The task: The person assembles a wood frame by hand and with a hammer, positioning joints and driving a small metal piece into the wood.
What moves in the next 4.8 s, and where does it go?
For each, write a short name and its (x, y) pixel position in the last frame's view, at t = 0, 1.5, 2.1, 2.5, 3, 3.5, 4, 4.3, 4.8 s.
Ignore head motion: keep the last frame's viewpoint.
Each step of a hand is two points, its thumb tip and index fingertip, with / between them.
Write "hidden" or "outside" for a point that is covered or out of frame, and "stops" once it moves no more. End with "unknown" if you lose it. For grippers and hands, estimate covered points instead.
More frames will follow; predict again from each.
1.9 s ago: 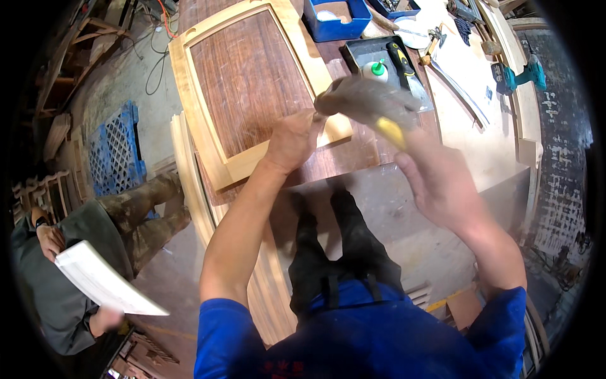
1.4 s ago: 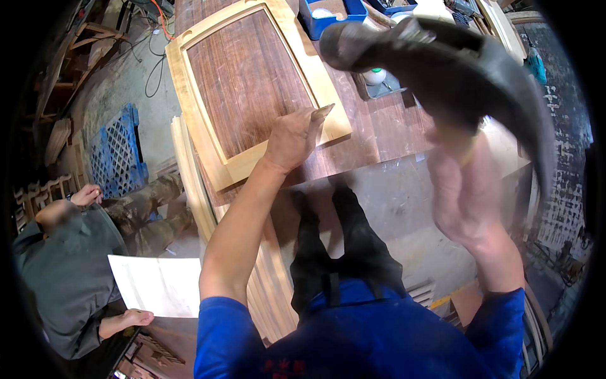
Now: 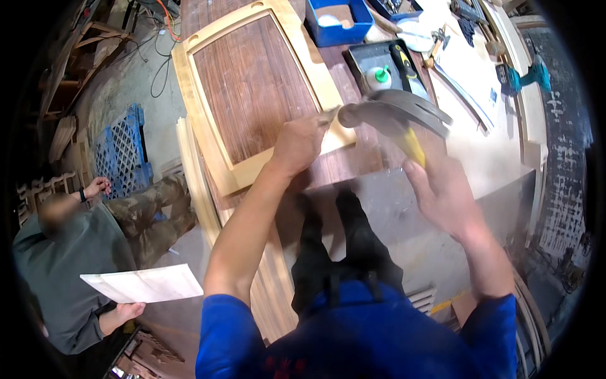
claw hammer with yellow handle: (402, 128) (464, 127) (458, 119) (462, 90) (432, 99) (456, 92) (463, 79) (420, 79) (435, 103)
left hand: (322, 125)/(316, 128) (385, 99)/(375, 90) (374, 92)/(366, 86) (375, 92)/(367, 88) (375, 91)/(358, 90) (378, 88)/(358, 90) (368, 82)/(349, 83) (376, 98)/(364, 89) (370, 95)/(356, 101)
right hand: (409, 163)/(411, 161) (455, 153)/(453, 166) (451, 145)/(450, 160) (447, 121)/(448, 134) (428, 129)/(438, 144) (440, 123)/(447, 140) (442, 125)/(447, 135) (416, 110)/(424, 124) (429, 140)/(437, 146)

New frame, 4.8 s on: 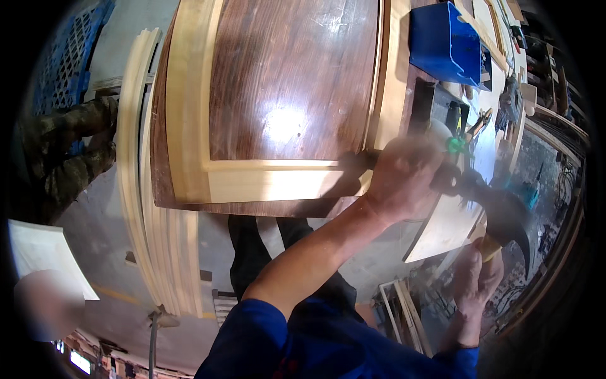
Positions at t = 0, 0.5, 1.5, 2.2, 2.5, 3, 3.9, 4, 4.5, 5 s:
claw hammer with yellow handle: (496, 226) (485, 246) (443, 252) (472, 257) (475, 214) (477, 233) (479, 238) (478, 237) (472, 264) (446, 265)
flat metal chisel blade: (374, 160) (377, 163) (367, 149) (376, 164) (378, 159) (373, 145) (380, 146) (381, 147) (381, 183) (375, 204)
left hand: (449, 167)/(435, 165) (444, 183)/(431, 183) (375, 169)/(377, 166) (369, 177)/(372, 172) (376, 174)/(381, 167) (374, 172)/(379, 164) (372, 174)/(385, 165) (373, 174)/(387, 166) (376, 191)/(392, 190) (365, 191)/(372, 191)
right hand: (476, 255)/(470, 254) (463, 275)/(455, 272) (429, 268)/(417, 272) (453, 280)/(442, 276) (463, 259)/(462, 245) (457, 272)/(455, 255) (454, 277)/(457, 252) (453, 276)/(460, 249) (458, 294)/(452, 290) (430, 295)/(434, 280)

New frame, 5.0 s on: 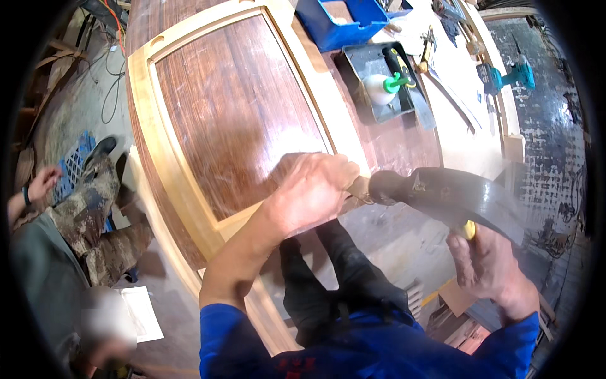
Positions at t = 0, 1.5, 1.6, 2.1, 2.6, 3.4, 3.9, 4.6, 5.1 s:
claw hammer with yellow handle: (454, 204) (482, 185) (480, 187) (459, 193) (505, 213) (465, 185) (467, 161) (459, 178) (472, 199)
flat metal chisel blade: (358, 188) (347, 153) (344, 153) (353, 175) (369, 182) (353, 170) (314, 126) (342, 160) (360, 179)
left hand: (343, 182)/(347, 178) (341, 173)/(344, 162) (340, 174)/(344, 163) (347, 185)/(349, 176) (346, 182)/(349, 176) (345, 170)/(343, 166) (337, 152)/(336, 147) (341, 174)/(342, 169) (347, 183)/(352, 174)
right hand: (453, 245)/(451, 228) (474, 230)/(475, 230) (471, 232)/(474, 234) (455, 242)/(459, 235) (462, 250)/(463, 229) (456, 228)/(457, 222) (462, 207)/(459, 211) (453, 226)/(453, 222) (466, 243)/(465, 215)

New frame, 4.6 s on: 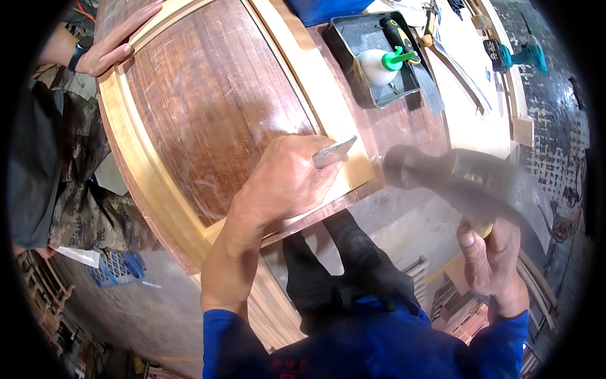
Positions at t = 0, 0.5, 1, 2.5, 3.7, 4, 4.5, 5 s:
claw hammer with yellow handle: (475, 194) (488, 217) (469, 213) (485, 155) (485, 155) (485, 155) (485, 155) (470, 143)
flat metal chisel blade: (333, 153) (355, 174) (352, 168) (171, 188) (136, 273) (200, 288) (255, 221) (209, 173)
light wooden door frame: (223, 106) (223, 106) (223, 106) (219, 120) (193, 201) (187, 168) (208, 111) (205, 97)
left hand: (332, 169)/(333, 163) (340, 179)/(346, 169) (334, 168)/(335, 164) (192, 202)/(178, 205) (150, 282)/(143, 290) (226, 280)/(220, 276) (283, 230)/(288, 222) (257, 167)/(263, 168)
right hand: (462, 236)/(462, 228) (474, 252)/(475, 219) (457, 235)/(455, 224) (357, 188)/(361, 157) (274, 151)/(291, 133) (184, 68)/(194, 46) (372, 186)/(368, 164) (473, 170)/(477, 158)

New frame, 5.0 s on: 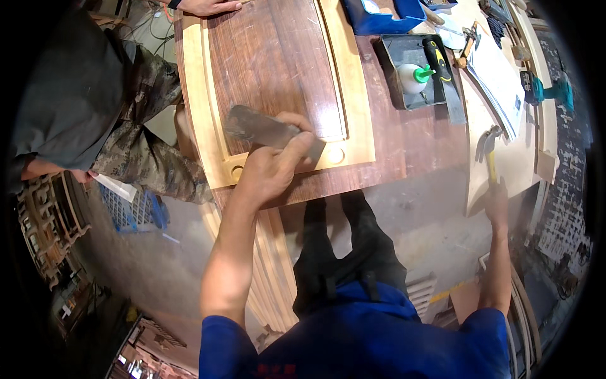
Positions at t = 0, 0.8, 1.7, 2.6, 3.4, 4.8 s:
claw hammer with yellow handle: (491, 163) (482, 183) (487, 194) (442, 225) (473, 171) (433, 193)
flat metal chisel blade: (270, 131) (314, 132) (324, 141) hidden (325, 138) hidden
left hand: (307, 133)/(310, 137) (333, 143)/(337, 136) (340, 143)/(340, 139) (337, 141)/(342, 131) (340, 142)/(338, 139) (340, 146)/(345, 135)
right hand: (491, 190)/(497, 180) (475, 204)/(473, 202) (467, 232)/(464, 209) (427, 233)/(435, 222) (457, 218)/(454, 197) (425, 215)/(433, 206)

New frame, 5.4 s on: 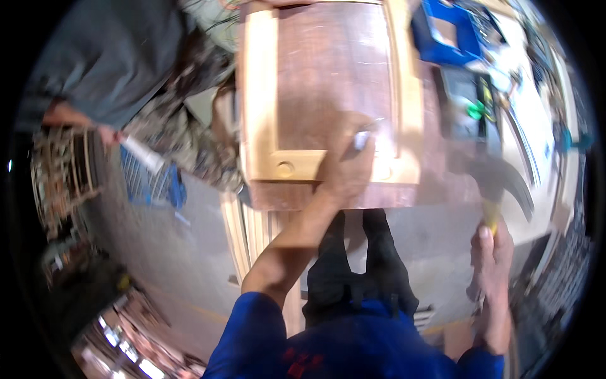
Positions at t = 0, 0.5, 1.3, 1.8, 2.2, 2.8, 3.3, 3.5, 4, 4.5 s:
claw hammer with yellow handle: (490, 199) (467, 181) (438, 180) (438, 181) (434, 181) (412, 183) (426, 227) (440, 225) (386, 183) (348, 174)
flat metal chisel blade: (360, 142) (364, 153) (350, 152) (348, 154) (349, 153) (350, 150) (329, 153) (324, 156) (317, 160) (302, 159)
left hand: (374, 137)/(372, 128) (335, 148)/(333, 142) (332, 155)/(318, 151) (331, 155)/(315, 153) (329, 154)/(316, 152) (328, 154)/(314, 149) (315, 156)/(300, 151) (312, 157)/(298, 154) (306, 156)/(289, 155) (302, 157)/(282, 155)
right hand: (486, 223)/(478, 234) (460, 208)/(458, 219) (429, 212)/(433, 222) (427, 213)/(431, 222) (420, 216)/(426, 225) (393, 226)/(404, 225) (376, 249)/(389, 242) (390, 246)/(399, 247) (369, 239)/(387, 231) (334, 220)/(362, 216)

